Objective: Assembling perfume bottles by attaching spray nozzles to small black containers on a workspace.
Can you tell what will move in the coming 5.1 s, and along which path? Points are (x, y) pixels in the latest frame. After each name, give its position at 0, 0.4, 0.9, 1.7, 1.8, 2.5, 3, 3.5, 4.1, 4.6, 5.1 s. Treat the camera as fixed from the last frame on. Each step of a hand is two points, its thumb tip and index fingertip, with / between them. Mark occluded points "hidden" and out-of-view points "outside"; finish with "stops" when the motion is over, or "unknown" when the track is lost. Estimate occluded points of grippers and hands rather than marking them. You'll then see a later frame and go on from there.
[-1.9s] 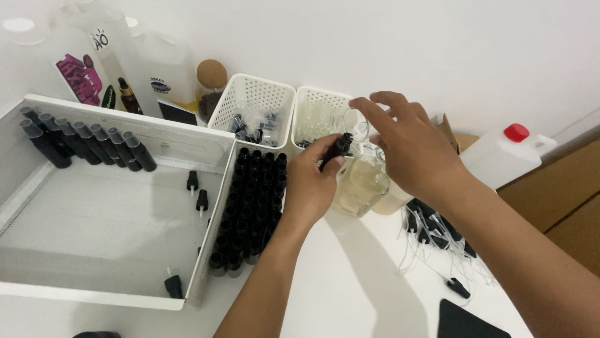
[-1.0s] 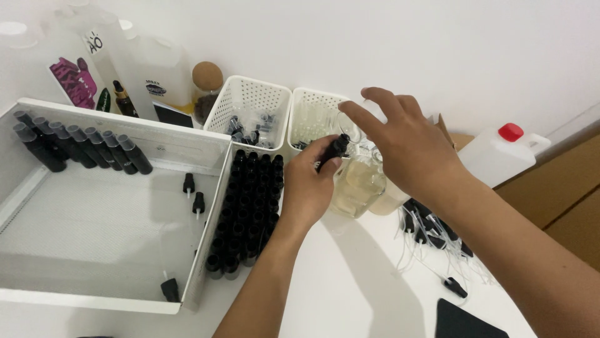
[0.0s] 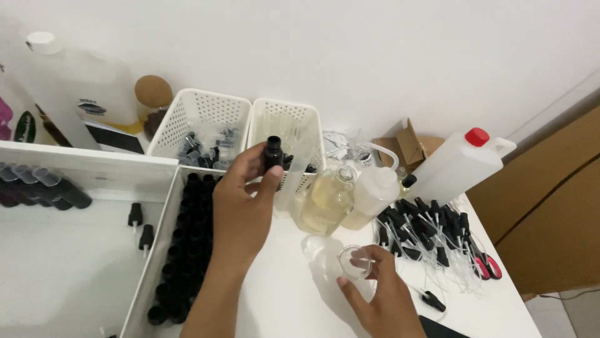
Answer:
small black perfume bottle: (273, 158) (265, 156) (265, 157) (256, 151) (256, 151) (270, 159) (268, 160) (268, 166) (264, 163) (270, 170) (260, 172)
small clear glass beaker: (353, 266) (342, 263) (342, 269) stops
black spray nozzle with dip tube: (432, 301) (432, 301) (432, 301) (447, 297) (457, 298) (462, 229) (374, 182) (320, 131) (298, 134) (292, 131) (275, 138)
left hand: (276, 171)/(270, 145) (270, 168)/(258, 143) (269, 170)/(260, 143) (260, 165)/(254, 137) (261, 165)/(256, 137) (274, 171)/(273, 144) (273, 171)/(271, 142) (273, 172)/(280, 142) (266, 169)/(273, 141) (273, 172)/(273, 142) (267, 159)/(276, 144)
right hand: (342, 279)/(360, 254) (335, 283)/(353, 254) (405, 291)/(411, 268) (439, 297)/(435, 276) (447, 297)/(438, 279) (442, 228)/(456, 203) (353, 184)/(363, 167) (302, 148)/(321, 129) (285, 152)/(291, 137) (265, 128)/(306, 159) (269, 147)/(267, 131)

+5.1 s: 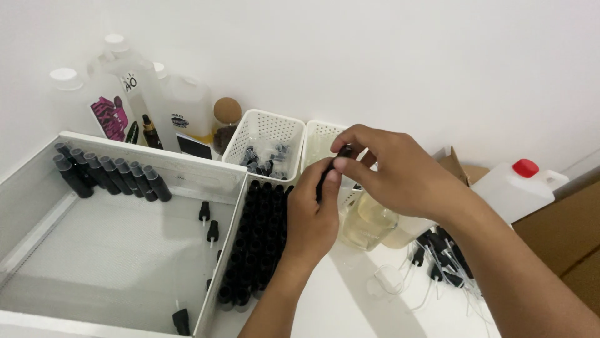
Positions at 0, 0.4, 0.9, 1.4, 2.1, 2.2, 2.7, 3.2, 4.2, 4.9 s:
small black perfume bottle: (325, 181) (326, 183) (322, 179) (326, 191) (329, 195) (324, 178) (307, 177) (311, 167) (408, 182) (415, 179)
black spray nozzle with dip tube: (344, 153) (350, 152) (337, 147) (327, 146) (332, 144) (333, 141) (312, 140) (297, 139) (393, 146) (400, 141)
left hand: (334, 170)/(339, 159) (336, 170)/(343, 160) (327, 169)/(339, 158) (316, 165)/(336, 166) (327, 179)/(343, 190) (331, 177)/(334, 147) (324, 172)/(312, 166) (308, 170)/(318, 156) (261, 163)/(263, 153) (258, 159)/(259, 154)
right hand: (338, 160)/(334, 148) (335, 156)/(354, 163) (330, 153)/(335, 150) (319, 151)/(314, 149) (327, 156)/(308, 179) (324, 154)/(300, 166) (296, 150)/(286, 156) (324, 182)/(320, 138) (421, 192)/(409, 167) (429, 189)/(416, 163)

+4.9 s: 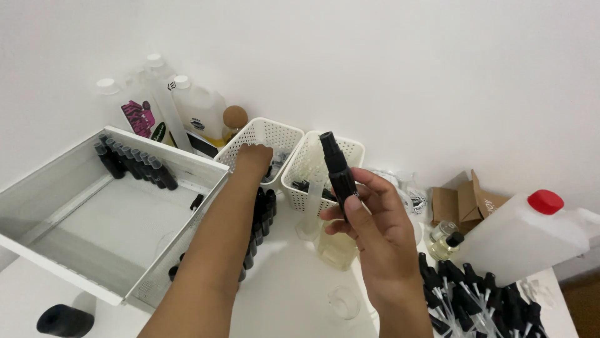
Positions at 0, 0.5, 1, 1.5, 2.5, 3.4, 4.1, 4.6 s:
small black perfume bottle: (344, 190) (321, 184) (304, 189) (266, 203) (107, 172) stops
black spray nozzle with dip tube: (330, 147) (312, 150) (295, 160) (269, 177) (108, 154) hidden hidden (92, 153)
small clear plastic cap: hidden (281, 122) (292, 151) (269, 172) (107, 152) hidden hidden (91, 150)
left hand: (261, 164)/(265, 160) (284, 125)/(288, 118) (290, 154)/(299, 139) (261, 156)/(275, 173) (115, 159)/(110, 162) (105, 158)/(104, 145) (143, 151)/(137, 134) (308, 253)/(300, 227)
right hand: (352, 201)/(353, 174) (325, 195)/(331, 169) (302, 199)/(313, 177) (263, 229)/(299, 206) (390, 202)/(399, 189) (372, 200)/(380, 190) (381, 206)/(389, 194) (470, 272)/(480, 263)

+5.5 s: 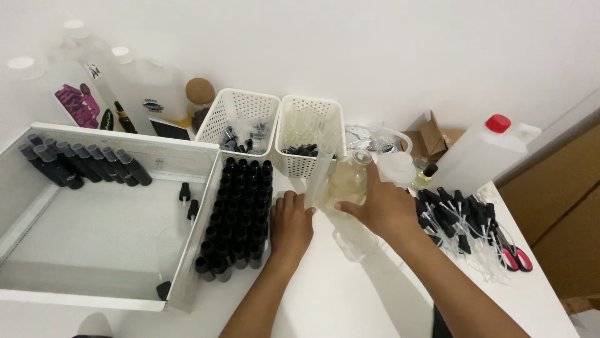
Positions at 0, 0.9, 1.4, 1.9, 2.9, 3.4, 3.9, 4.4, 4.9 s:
glass bottle of pale yellow liquid: (348, 186) (343, 205) (382, 185) (380, 190) (373, 194) stops
right hand: (336, 205)/(367, 163) (331, 216)/(372, 181) (377, 191)/(426, 154) (370, 201)/(380, 142) (360, 199)/(350, 146) stops

